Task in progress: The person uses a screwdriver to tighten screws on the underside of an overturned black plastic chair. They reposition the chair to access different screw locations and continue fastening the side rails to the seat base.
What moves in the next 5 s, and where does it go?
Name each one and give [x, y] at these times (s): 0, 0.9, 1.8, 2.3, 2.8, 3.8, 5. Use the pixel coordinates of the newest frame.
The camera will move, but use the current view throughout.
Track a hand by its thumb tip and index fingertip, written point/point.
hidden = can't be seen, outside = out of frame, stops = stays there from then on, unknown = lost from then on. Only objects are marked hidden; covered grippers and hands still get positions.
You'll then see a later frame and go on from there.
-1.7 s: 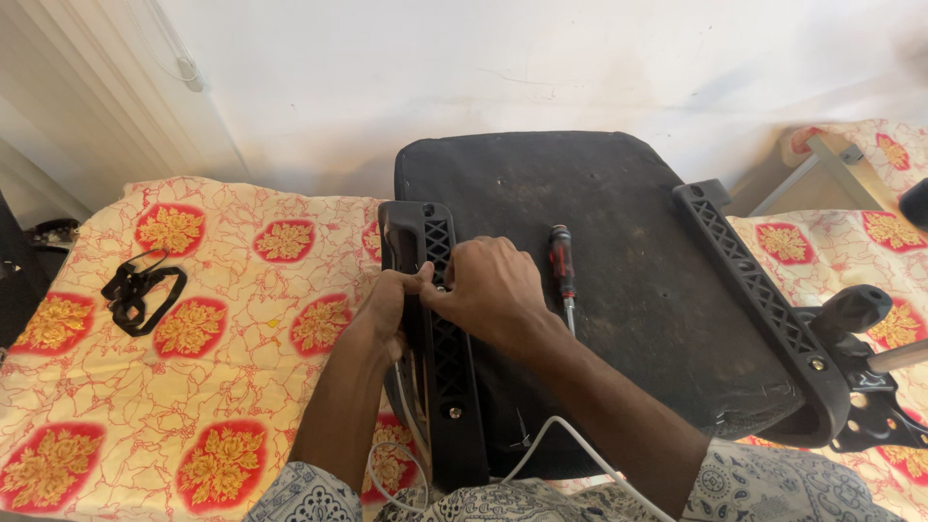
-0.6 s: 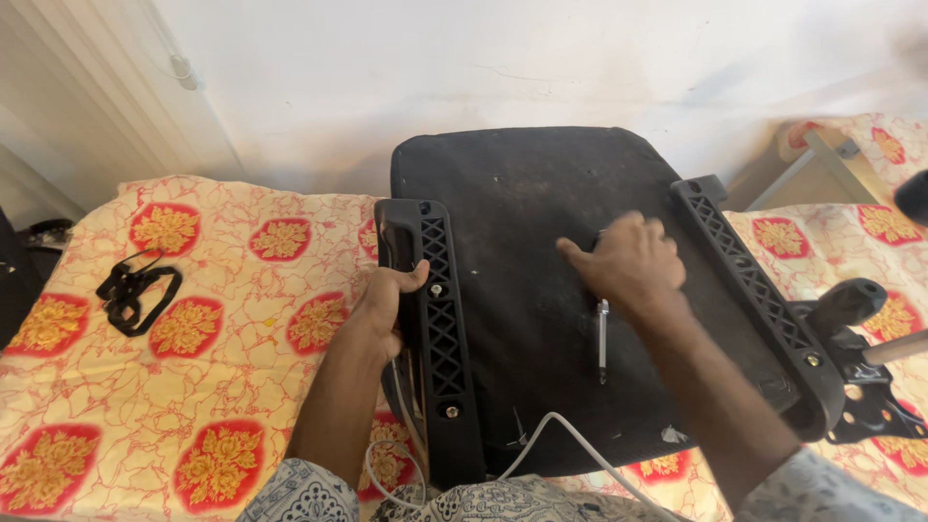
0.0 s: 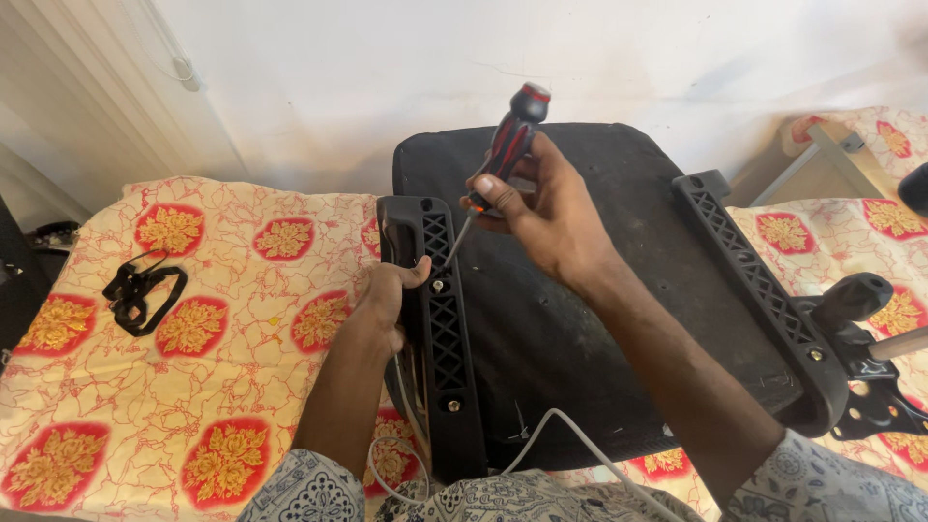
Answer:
red and black screwdriver: [496, 174] [448, 193] [506, 259] hidden hidden hidden [541, 290]
right hand: [481, 184]/[493, 150] [434, 190]/[449, 128] [476, 262]/[490, 228] [434, 282]/[430, 270] [424, 277]/[458, 281] [444, 289]/[421, 273] [433, 290]/[442, 271]

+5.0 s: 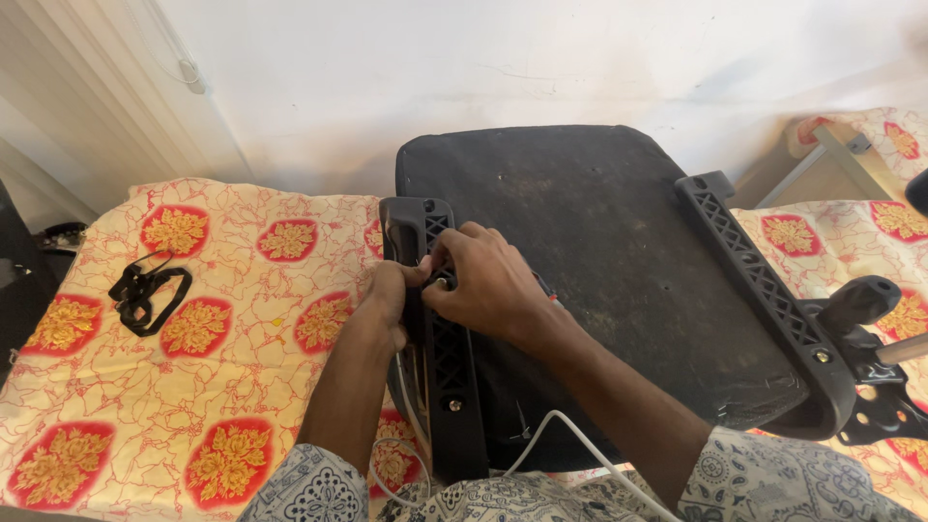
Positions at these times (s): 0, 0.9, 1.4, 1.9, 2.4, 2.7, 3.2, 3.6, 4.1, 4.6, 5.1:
red and black screwdriver: [548, 293] [548, 293] [548, 293] [548, 293] [548, 293] [548, 293] [548, 293] [554, 283] [651, 403] [693, 402] [706, 406]
black chair seat with armrests: [597, 293] [598, 292] [584, 293] [570, 288] [577, 282] [575, 278] [573, 269] [573, 270] [571, 267] [578, 276] [579, 279]
silver screw: [439, 284] [434, 253] hidden hidden hidden hidden hidden hidden hidden hidden hidden
left hand: [425, 263]/[435, 276] [424, 267]/[433, 270] [423, 253]/[416, 268] [419, 253]/[405, 270] [416, 231]/[383, 270] [423, 224]/[380, 266] [427, 223]/[392, 258] [433, 222]/[398, 254] [431, 221]/[397, 253] [433, 224]/[401, 256] [429, 233]/[396, 251]
right hand: [436, 289]/[445, 271] [438, 260]/[436, 245] [886, 304]/[864, 309] [774, 393]/[760, 391] [796, 323]/[754, 326] [782, 334]/[741, 336] [554, 326]/[584, 300] [558, 313]/[533, 282] [644, 416]/[652, 394] [628, 400]/[627, 429] [613, 389]/[629, 425]

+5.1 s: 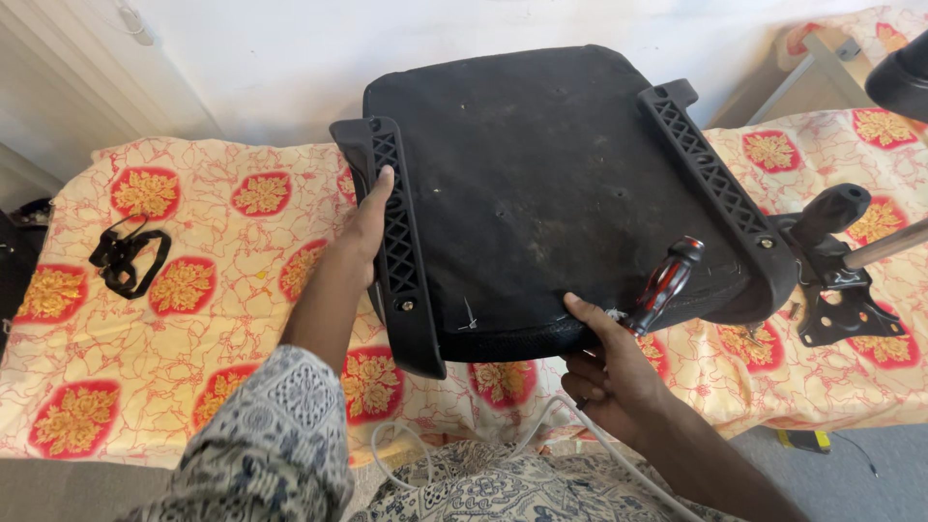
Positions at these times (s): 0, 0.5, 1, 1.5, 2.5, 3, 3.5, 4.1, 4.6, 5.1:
red and black screwdriver: [655, 302] [667, 313] [635, 285] [534, 169] [429, 181] [398, 177] [412, 192] [422, 178] [416, 187] [405, 196]
silver screw: [406, 304] [406, 304] [406, 304] [406, 304] [391, 288] [371, 280] [379, 274] [376, 255] [379, 259] [375, 263]
left hand: [391, 170]/[368, 197] [391, 219]/[377, 227] [410, 197]/[418, 211] [416, 198]/[412, 214] [413, 200]/[444, 221] [415, 198]/[435, 232] [411, 205]/[399, 247] [409, 197]/[398, 238] [411, 195]/[388, 243] [408, 199]/[409, 238]
right hand: [577, 304]/[593, 337] [583, 314]/[590, 345] [621, 307]/[621, 348] [516, 204]/[517, 198] [406, 192]/[439, 139] [356, 170]/[377, 112] [417, 194]/[415, 181] [422, 158]/[430, 146] [419, 151]/[449, 143] [375, 161]/[395, 117]

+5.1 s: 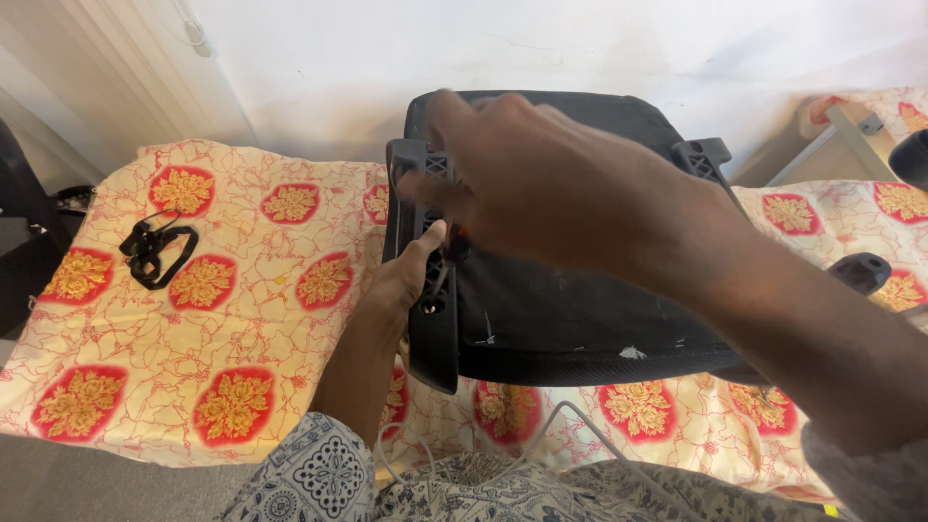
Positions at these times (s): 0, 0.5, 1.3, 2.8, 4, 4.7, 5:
red and black screwdriver: [458, 239] [450, 215] [474, 235] [463, 226] [454, 240] [457, 241] [466, 239]
silver screw: [429, 307] [428, 307] [428, 308] [426, 308] [418, 309] [410, 305] [419, 314]
left hand: [438, 228]/[431, 263] [436, 224]/[437, 265] [439, 224]/[426, 259] [441, 224]/[416, 264] [432, 228]/[409, 265] [425, 224]/[430, 249] [431, 229]/[422, 258]
right hand: [432, 202]/[454, 161] [418, 224]/[415, 168] [473, 201]/[518, 198] [478, 227]/[409, 189] [450, 202]/[501, 197] [437, 224]/[488, 198] [491, 233]/[449, 226]

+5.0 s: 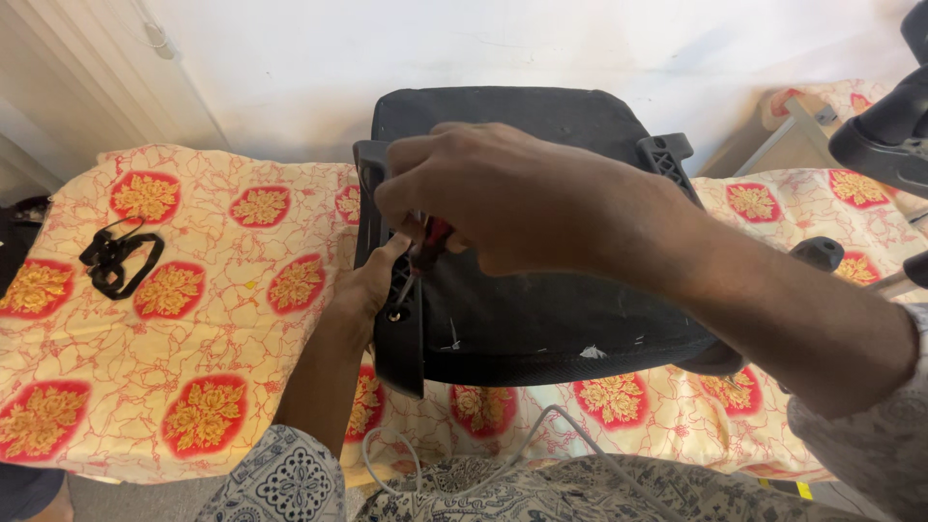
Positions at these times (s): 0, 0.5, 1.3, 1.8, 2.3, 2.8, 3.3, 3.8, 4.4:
red and black screwdriver: [432, 239] [418, 258] [420, 213] [429, 231] [416, 214] [418, 225] [420, 212] [380, 226] [407, 228]
silver screw: [394, 316] [393, 322] [398, 302] [397, 305] [395, 298] [391, 306] [390, 303] [407, 315] [410, 326]
left hand: [404, 230]/[397, 260] [400, 235]/[417, 269] [406, 239]/[418, 256] [413, 222]/[400, 256] [406, 223]/[428, 251] [410, 224]/[427, 258] [396, 221]/[431, 253] [422, 212]/[418, 192] [412, 225]/[384, 202]
right hand: [457, 232]/[415, 227] [380, 220]/[434, 216] [401, 233]/[401, 184] [432, 201]/[444, 189] [393, 228]/[382, 182] [423, 230]/[423, 226] [403, 246]/[400, 208] [346, 209]/[375, 172] [362, 190]/[375, 192]

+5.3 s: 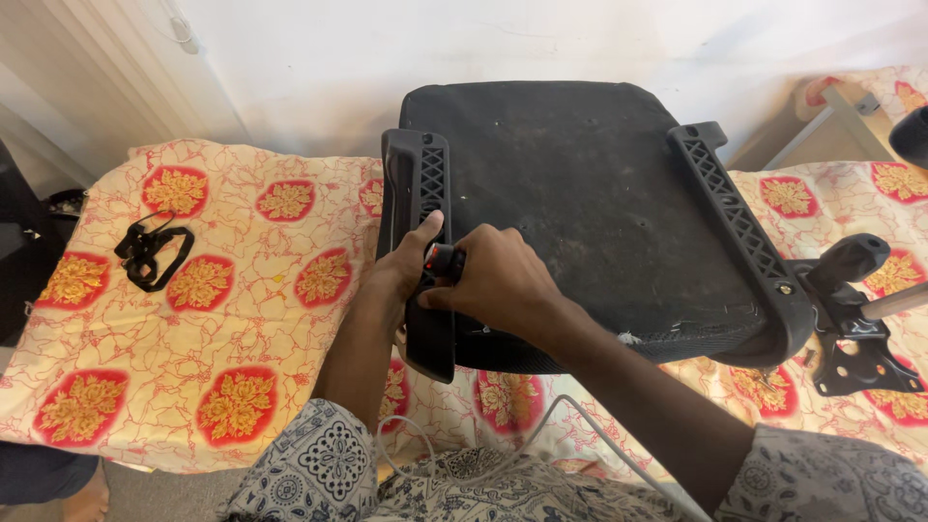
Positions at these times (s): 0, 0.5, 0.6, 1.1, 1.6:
red and black screwdriver: [461, 270] [458, 267] [449, 273] [517, 324] [564, 261]
silver screw: [423, 299] [426, 310] [426, 313] [429, 325] [429, 325]
left hand: [435, 215]/[446, 254] [436, 222]/[444, 261] [437, 225]/[442, 265] [436, 231]/[463, 267] [431, 239]/[442, 270]
right hand: [431, 303]/[454, 282] [418, 307]/[459, 292] [411, 312]/[455, 295] [452, 294]/[467, 302] [548, 256]/[566, 217]

